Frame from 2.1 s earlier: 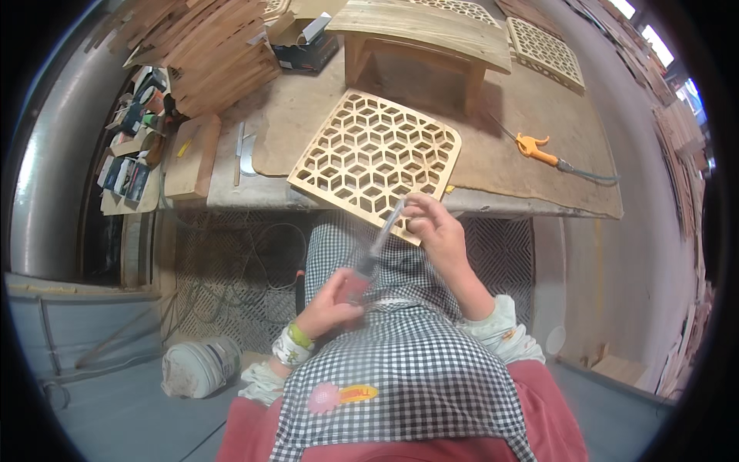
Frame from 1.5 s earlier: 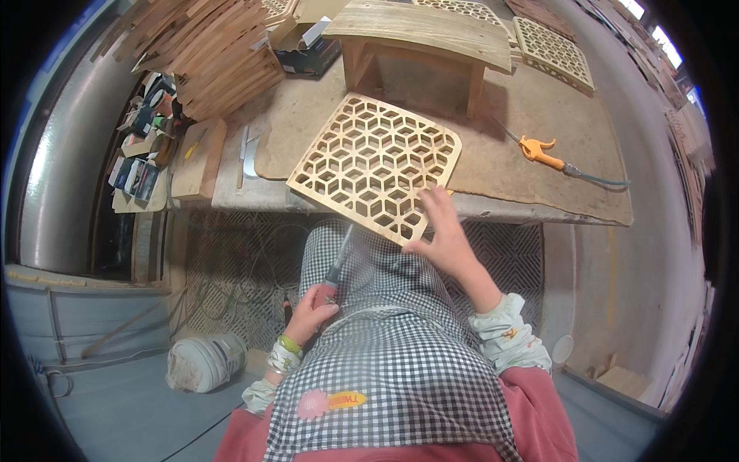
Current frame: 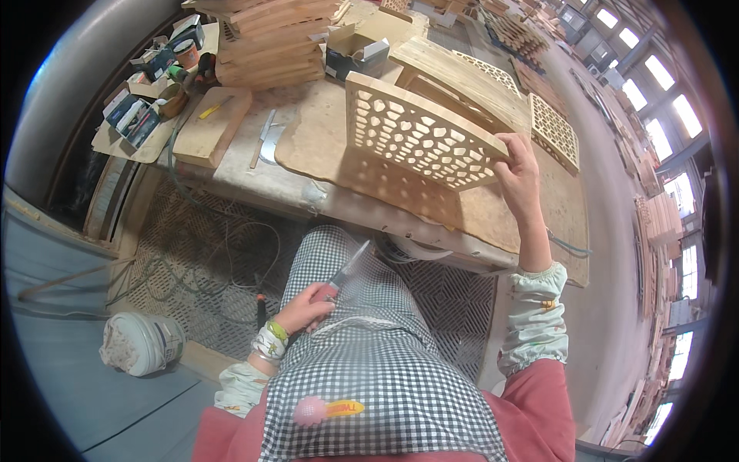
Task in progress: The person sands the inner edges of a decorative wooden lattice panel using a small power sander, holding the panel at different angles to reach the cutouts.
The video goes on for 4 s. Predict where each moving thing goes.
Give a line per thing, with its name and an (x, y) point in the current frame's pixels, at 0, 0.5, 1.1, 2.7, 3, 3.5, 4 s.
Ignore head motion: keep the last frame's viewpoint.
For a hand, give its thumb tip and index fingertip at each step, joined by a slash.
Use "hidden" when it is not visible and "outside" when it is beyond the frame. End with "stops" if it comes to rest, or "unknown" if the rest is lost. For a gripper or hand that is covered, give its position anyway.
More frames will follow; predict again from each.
wooden lattice panel: (423, 135) (424, 134) (430, 136) (393, 172) stops
small red and grey power sander: (338, 281) (335, 281) (335, 280) (333, 227) (350, 216) (351, 217) (358, 212)
left hand: (331, 305)/(333, 295) (329, 303)/(332, 291) (327, 302)/(332, 292) (344, 267)/(316, 222) (356, 254)/(329, 228) (358, 249)/(337, 229) (363, 247)/(337, 229)
right hand: (497, 162)/(493, 141) (500, 159)/(499, 140) (485, 165)/(483, 155) (422, 174)/(465, 187) (418, 184)/(460, 195) (430, 175)/(472, 188) (434, 176)/(474, 189)

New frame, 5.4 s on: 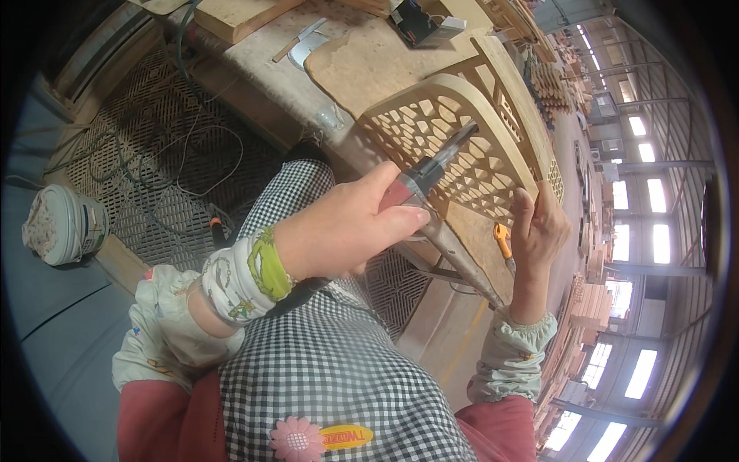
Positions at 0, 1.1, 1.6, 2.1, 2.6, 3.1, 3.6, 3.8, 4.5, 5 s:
small red and grey power sander: (420, 177) (381, 139) (379, 143) (384, 140) (389, 135) (376, 157) (399, 145) (395, 141) (391, 134) (402, 132)
left hand: (419, 213)/(408, 196) (367, 188)/(335, 158) (368, 186)/(335, 164) (370, 184)/(338, 157) (379, 174)/(350, 149) (366, 197)/(338, 172) (385, 184)/(361, 155) (381, 179)/(358, 150) (382, 168)/(348, 148) (391, 167)/(366, 142)
right hand: (514, 185)/(529, 192) (503, 181)/(525, 212) (505, 182)/(526, 214) (505, 182)/(527, 211) (505, 181)/(526, 211) (509, 178)/(528, 207) (505, 179)/(525, 209) (507, 178)/(525, 209) (505, 183)/(524, 211) (510, 176)/(521, 197)

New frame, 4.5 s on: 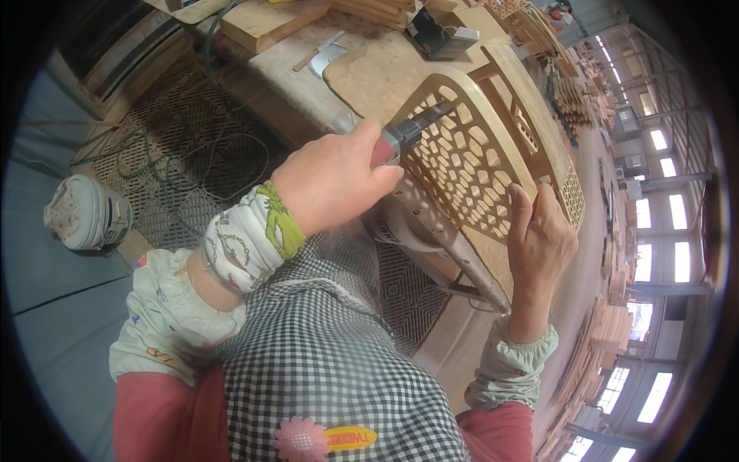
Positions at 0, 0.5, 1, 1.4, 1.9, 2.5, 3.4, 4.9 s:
small red and grey power sander: (400, 137) (410, 135) (404, 120) (415, 135) (415, 142) (419, 183) (395, 195) (418, 155)
left hand: (391, 169)/(360, 151) (400, 168)/(376, 145) (384, 156)/(363, 128) (412, 164)/(390, 161) (410, 161)/(393, 175) (391, 179)/(415, 220) (367, 195)/(381, 228) (407, 166)/(409, 169)
right hand: (513, 185)/(534, 214) (518, 178)/(531, 201) (508, 171)/(528, 206) (513, 176)/(532, 208) (512, 185)/(531, 215) (511, 206)/(527, 224) (519, 196)/(534, 219) (511, 185)/(531, 213)

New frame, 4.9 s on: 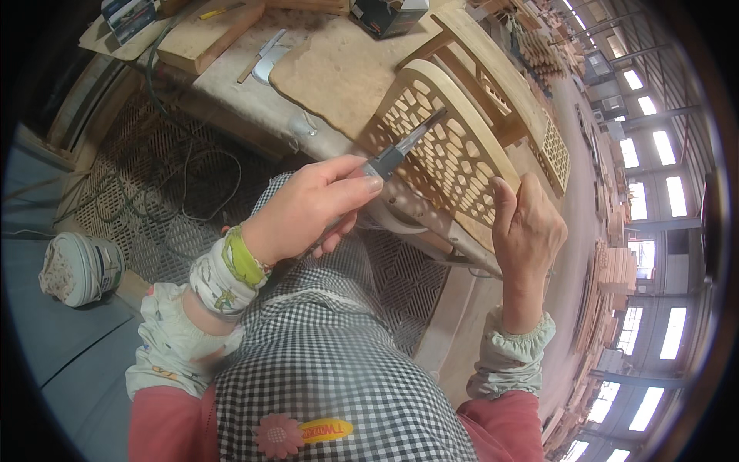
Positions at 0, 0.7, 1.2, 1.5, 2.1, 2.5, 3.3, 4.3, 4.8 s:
wooden lattice panel: (446, 143) (443, 140) (441, 147) (445, 138) (443, 144) (443, 145) (443, 144) (444, 141) (413, 127)
small red and grey power sander: (383, 164) (359, 185) (375, 169) (373, 191) (409, 167) (398, 176) (381, 163) (378, 154) (318, 193)
left hand: (372, 183)/(377, 179) (343, 196)/(360, 211) (346, 167)/(375, 189) (368, 220)/(357, 187) (393, 208)/(372, 182) (388, 212)/(366, 189) (374, 199)/(352, 176) (369, 195)/(347, 173) (321, 220)/(299, 205)
right hand: (495, 177)/(520, 204) (495, 176)/(520, 202) (493, 188)/(517, 212) (494, 174)/(518, 201) (491, 183)/(517, 207) (493, 180)/(516, 206) (508, 174)/(527, 199) (508, 171)/(529, 197) (496, 150)/(517, 175)

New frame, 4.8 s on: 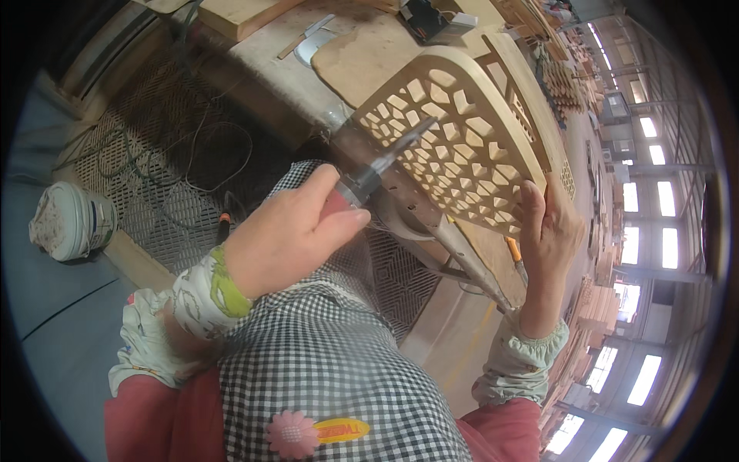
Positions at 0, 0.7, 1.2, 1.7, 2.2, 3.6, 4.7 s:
wooden lattice panel: (454, 141) (446, 137) (464, 134) (477, 145) (465, 139) (443, 143) (447, 141)
small red and grey power sander: (359, 187) (376, 164) (379, 141) (341, 186) (326, 168) (352, 148) (372, 163)
left hand: (359, 214)/(336, 195) (370, 186)/(359, 195) (383, 161)/(360, 176) (347, 217)/(324, 213) (328, 194)/(322, 181) (356, 168)/(327, 161) (376, 179)/(363, 180)
right hand: (527, 178)/(538, 203) (511, 180)/(529, 208) (501, 167)/(531, 199) (518, 162)/(535, 183) (507, 161)/(537, 191) (522, 175)/(536, 193) (511, 203)/(505, 174)

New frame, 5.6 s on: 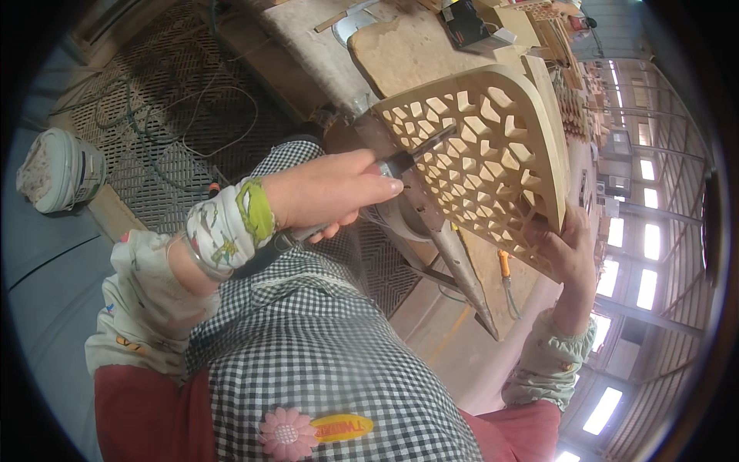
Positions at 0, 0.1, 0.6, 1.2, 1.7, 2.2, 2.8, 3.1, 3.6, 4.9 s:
small red and grey power sander: (394, 166) (393, 167) (384, 160) (386, 141) (386, 148) (397, 144) (386, 157) (385, 151) (377, 152) (367, 143)
left hand: (395, 183)/(371, 193) (388, 189)/(365, 197) (385, 184)/(361, 176) (382, 168)/(352, 151) (387, 167)/(369, 172) (386, 173)/(363, 152) (378, 188)/(357, 168) (377, 183)/(356, 164) (380, 172)/(355, 158) (371, 161)/(351, 164)
right hand: (528, 224)/(527, 199) (532, 219)/(529, 199) (527, 227)/(524, 215) (529, 224)/(522, 198) (530, 223)/(525, 202) (531, 221)/(525, 202) (530, 223)/(520, 194) (529, 219)/(521, 188) (528, 219)/(520, 191) (541, 222)/(537, 208)

